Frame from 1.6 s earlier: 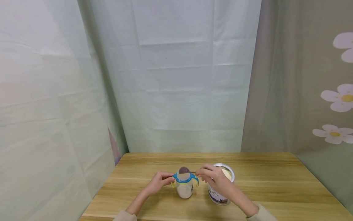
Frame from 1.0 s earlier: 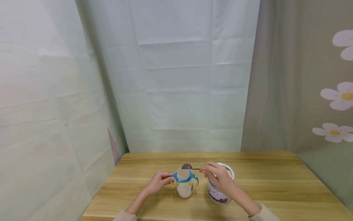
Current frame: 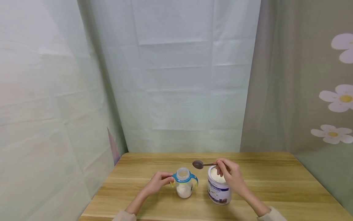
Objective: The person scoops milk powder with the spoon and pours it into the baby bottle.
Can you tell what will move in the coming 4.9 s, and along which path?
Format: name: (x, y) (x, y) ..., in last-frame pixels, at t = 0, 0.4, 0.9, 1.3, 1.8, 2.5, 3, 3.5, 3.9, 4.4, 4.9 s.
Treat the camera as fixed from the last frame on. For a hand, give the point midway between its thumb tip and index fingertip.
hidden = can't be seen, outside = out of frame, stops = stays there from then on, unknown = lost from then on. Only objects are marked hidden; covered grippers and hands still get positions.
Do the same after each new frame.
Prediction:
brown spoon: (206, 165) (211, 163) (216, 163) (224, 163) (227, 163) (229, 164) (232, 167) (230, 173) stops
right hand: (211, 164) (217, 162) (223, 160) (231, 158) (233, 158) (233, 160) (231, 162) (230, 164) (231, 162) (234, 163) (235, 165)

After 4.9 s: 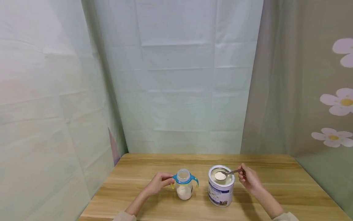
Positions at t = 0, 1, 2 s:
brown spoon: (229, 173) (229, 169) (225, 166)
right hand: (235, 166) (235, 164) (231, 160)

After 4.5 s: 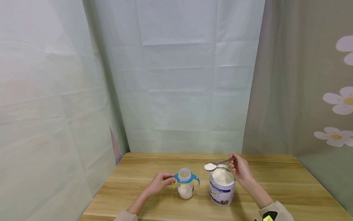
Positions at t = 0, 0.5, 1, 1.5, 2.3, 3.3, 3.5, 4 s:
brown spoon: (219, 163) (217, 164) (215, 163) (213, 164) (211, 165) (207, 165) (206, 165) (203, 166)
right hand: (226, 156) (225, 156) (223, 155) (220, 155) (219, 157) (213, 157) (212, 158) (209, 158)

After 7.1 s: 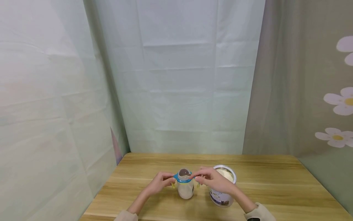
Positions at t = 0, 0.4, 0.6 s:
right hand: (187, 178) (191, 174) (194, 171)

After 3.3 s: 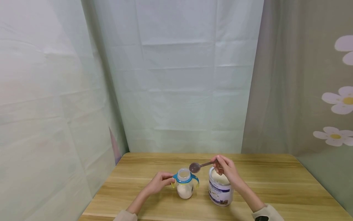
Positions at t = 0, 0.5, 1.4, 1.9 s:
brown spoon: (202, 165) (205, 166) (211, 164) (213, 164)
right hand: (209, 160) (211, 160) (219, 156) (221, 156)

